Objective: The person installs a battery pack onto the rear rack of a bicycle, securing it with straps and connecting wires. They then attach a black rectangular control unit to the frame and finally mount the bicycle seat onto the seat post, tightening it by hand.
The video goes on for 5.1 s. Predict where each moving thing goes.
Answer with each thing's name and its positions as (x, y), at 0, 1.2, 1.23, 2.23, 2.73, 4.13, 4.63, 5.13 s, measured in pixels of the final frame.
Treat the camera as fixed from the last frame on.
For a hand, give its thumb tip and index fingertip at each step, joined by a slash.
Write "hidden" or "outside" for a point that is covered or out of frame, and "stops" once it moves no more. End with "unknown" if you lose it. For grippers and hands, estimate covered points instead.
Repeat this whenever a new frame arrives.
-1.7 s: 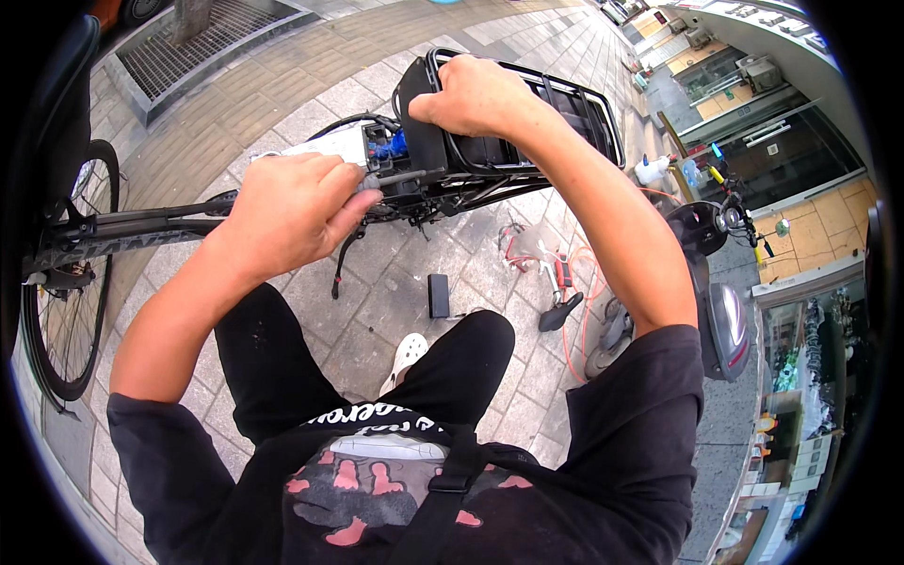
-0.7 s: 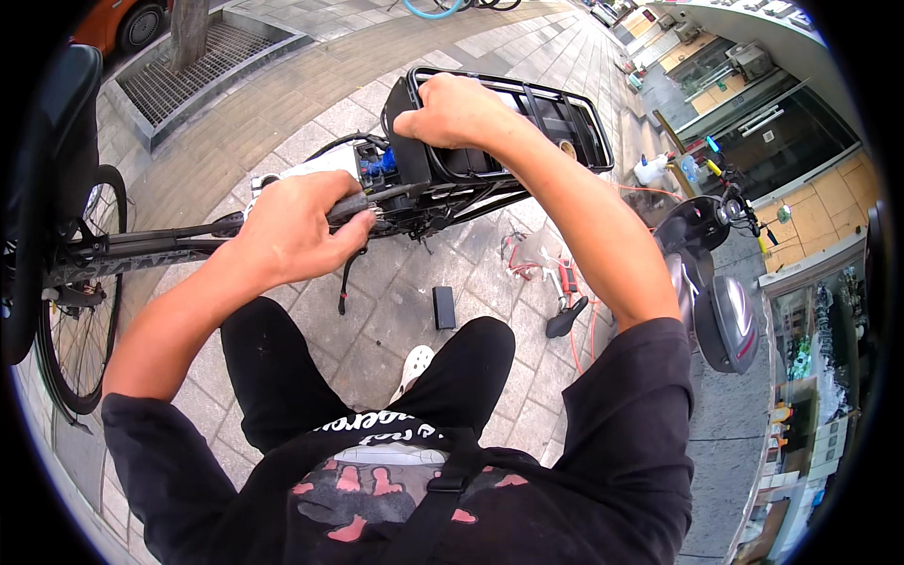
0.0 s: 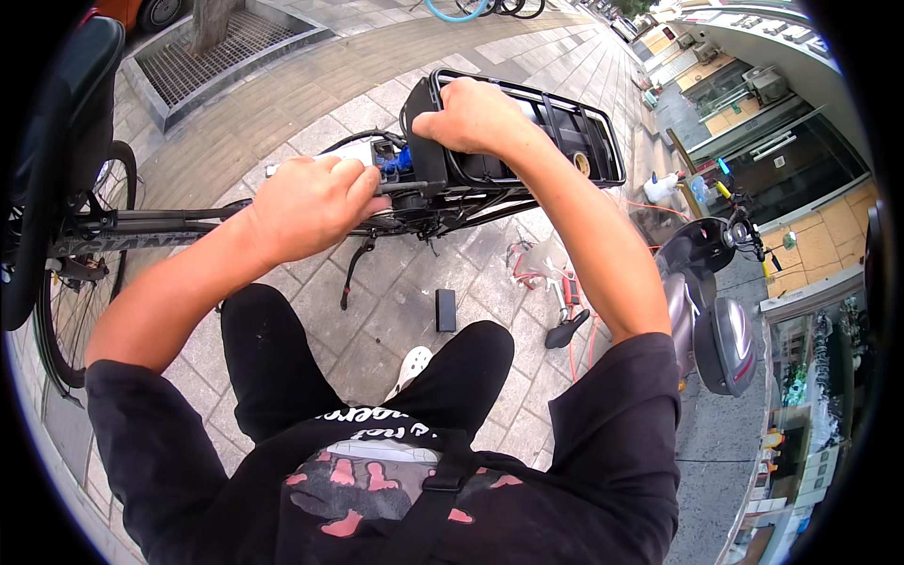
gray-handled screwdriver: (387, 188) (385, 192) (385, 192) (358, 237) (425, 281) (526, 333) (436, 405) hidden
left hand: (376, 206)/(362, 186) (384, 177)/(377, 211) (384, 178)/(377, 212) (355, 222)/(363, 260) (408, 261)/(412, 240) (338, 345)/(336, 333) (335, 357)/(329, 346) (333, 353)/(329, 342)
right hand: (424, 126)/(448, 119) (429, 126)/(458, 128) (429, 125)/(459, 128) (483, 122)/(494, 145) (460, 244)/(431, 246) (521, 325)/(513, 329) (439, 391)/(436, 400) (567, 276)/(561, 279)

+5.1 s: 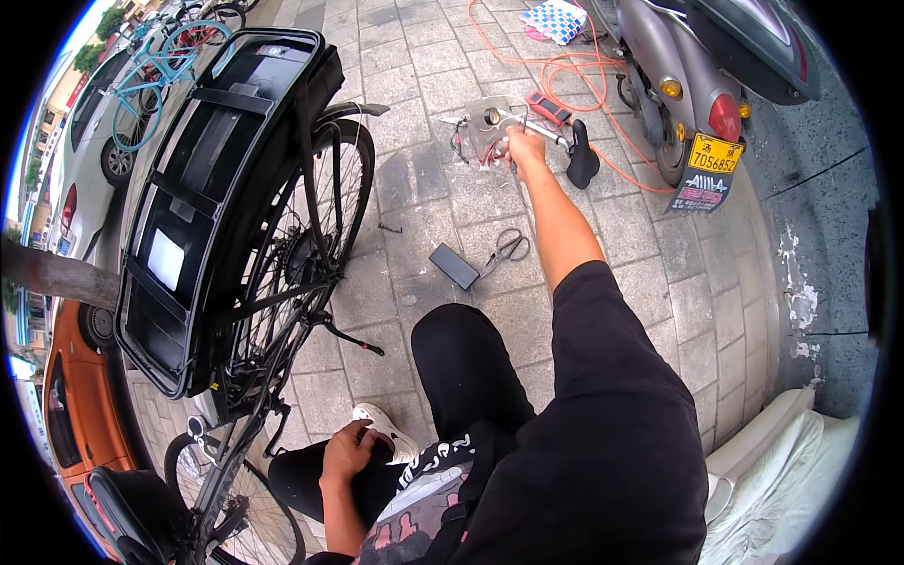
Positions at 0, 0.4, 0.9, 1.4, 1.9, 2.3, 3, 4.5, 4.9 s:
left hand: (373, 433)/(368, 423) (376, 434)/(370, 423) (378, 432)/(371, 420) (382, 435)/(376, 423) (389, 430)/(382, 418) (389, 432)/(382, 416) (217, 361)/(184, 343) (176, 426)/(181, 415) (185, 403)/(194, 391)
right hand: (507, 127)/(506, 135) (490, 316)/(491, 312) (495, 152)/(496, 163) (495, 365)/(502, 362) (494, 398)/(502, 397) (508, 400)/(517, 397) (520, 362)/(529, 359) (415, 379)/(418, 371) (408, 384)/(409, 377)

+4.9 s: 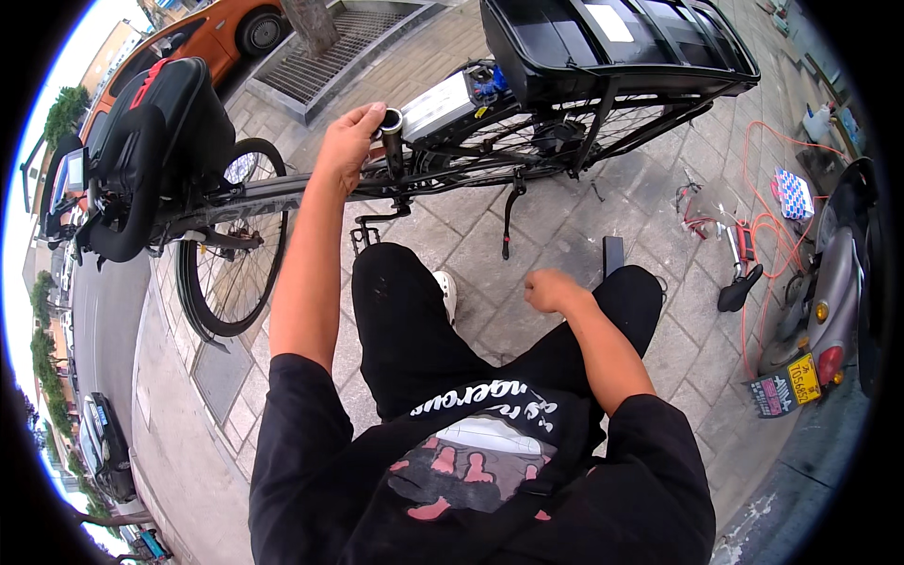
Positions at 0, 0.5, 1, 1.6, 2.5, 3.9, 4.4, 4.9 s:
silver controller box: (436, 109) (436, 109) (436, 109) (436, 109) (436, 109) (449, 122) (463, 145) (462, 142)
left hand: (382, 103)/(389, 108) (401, 134)/(384, 111) (397, 137)/(386, 114) (396, 154)/(394, 110) (404, 155)/(395, 112) (441, 176)/(406, 130) (454, 139)/(440, 149) (431, 126)/(455, 147)
right hand: (532, 293)/(531, 291) (523, 287)/(525, 287) (509, 285)/(511, 283) (501, 284)/(499, 279) (500, 292)/(499, 284) (505, 296)/(500, 289) (518, 295)/(518, 291) (541, 310)/(544, 307)

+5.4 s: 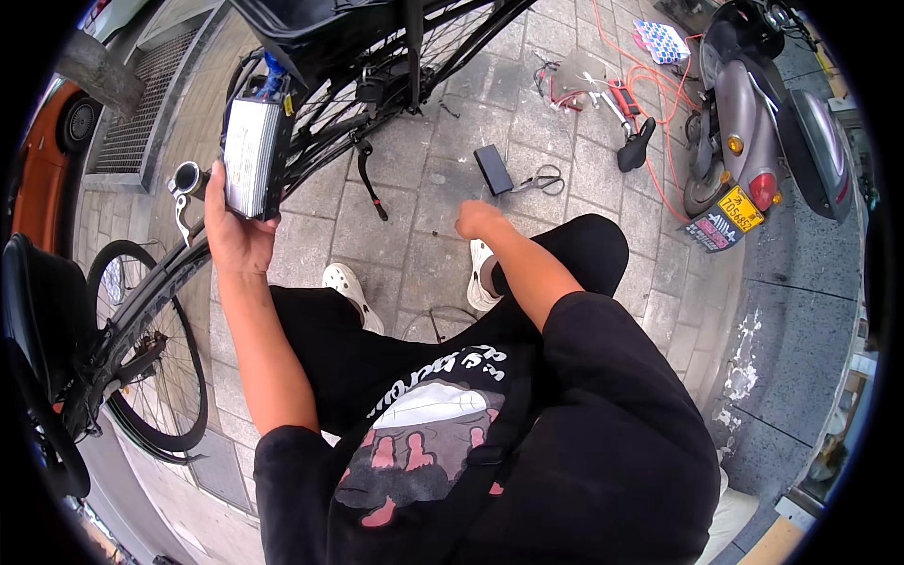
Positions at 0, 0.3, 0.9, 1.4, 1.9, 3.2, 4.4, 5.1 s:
silver controller box: (253, 155) (231, 191) (231, 231) (261, 156) (270, 146) (298, 128) (281, 162) (281, 161)
black rectangular cover box: (493, 169) (493, 169) (481, 166) (399, 216) (374, 241) (266, 102) (265, 119) (260, 123)
left hand: (216, 163)/(249, 153) (196, 188)/(228, 176) (190, 217)/(221, 206) (218, 166)/(249, 156) (227, 157)/(253, 146) (234, 173)/(261, 143) (249, 201)/(236, 152) (247, 206)/(233, 161)
right hand: (463, 225)/(468, 219) (488, 200)/(494, 199) (474, 192)/(500, 187) (416, 230)/(433, 220) (424, 262)/(412, 210) (273, 74)/(226, 67) (288, 80)/(246, 69) (284, 83)/(246, 70)

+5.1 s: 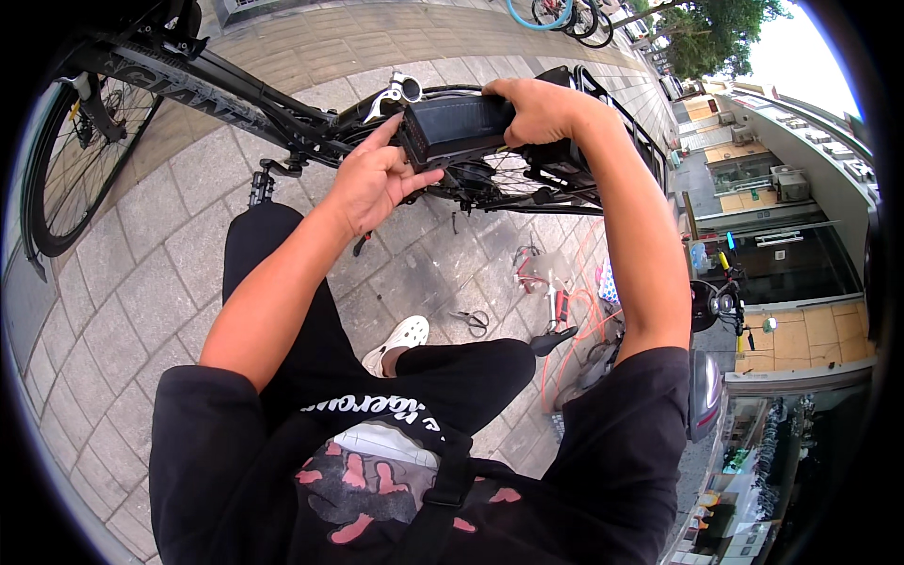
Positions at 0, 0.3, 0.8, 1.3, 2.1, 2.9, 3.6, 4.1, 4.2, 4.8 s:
silver controller box: (445, 161) hidden hidden hidden (429, 150) (451, 155) (440, 157) hidden hidden hidden
black rectangular cover box: (458, 127) (456, 129) (453, 128) (449, 125) (437, 99) (448, 122) (442, 125) (440, 134) (439, 132) (459, 129)
left hand: (404, 154)/(410, 117) (397, 138)/(411, 124) (422, 115)/(418, 132) (409, 114)/(414, 130) (382, 105)/(415, 121) (431, 131)/(422, 118) (392, 110)/(423, 120) (392, 114)/(425, 125) (397, 108)/(424, 126) (423, 119)/(424, 130)
right hand: (514, 139)/(491, 97) (511, 141)/(488, 98) (519, 118)/(510, 75) (451, 159)/(439, 162) (458, 136)/(450, 73) (482, 117)/(454, 92) (472, 151)/(450, 94) (475, 155)/(443, 101) (472, 154)/(442, 98) (461, 156)/(441, 178)

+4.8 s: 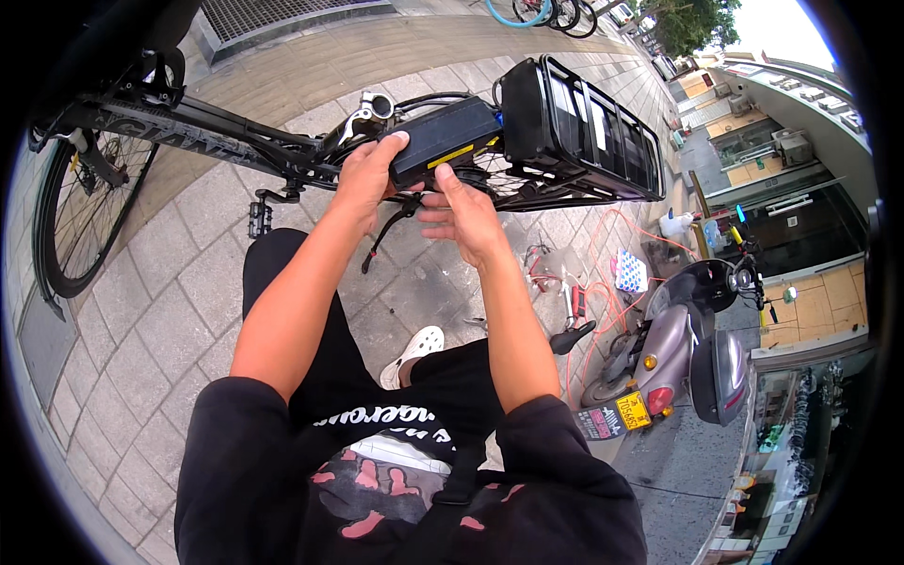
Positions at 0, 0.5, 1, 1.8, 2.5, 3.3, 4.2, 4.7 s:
black rectangular cover box: (441, 138) (437, 141) (450, 123) (436, 123) (433, 119) (437, 120) (437, 121) (428, 143)
left hand: (403, 133)/(408, 144) (407, 139)/(396, 133) (449, 159)/(423, 109) (433, 164)/(406, 111) (422, 156)/(403, 90) (423, 155)/(410, 92) (409, 181)/(413, 104) (394, 117)/(399, 168)
right hand: (444, 165)/(431, 189) (470, 131)/(434, 155) (458, 147)/(426, 150) (432, 142)/(402, 147) (425, 139)/(408, 173) (441, 138)/(409, 173) (432, 132)/(410, 174) (462, 133)/(419, 164)

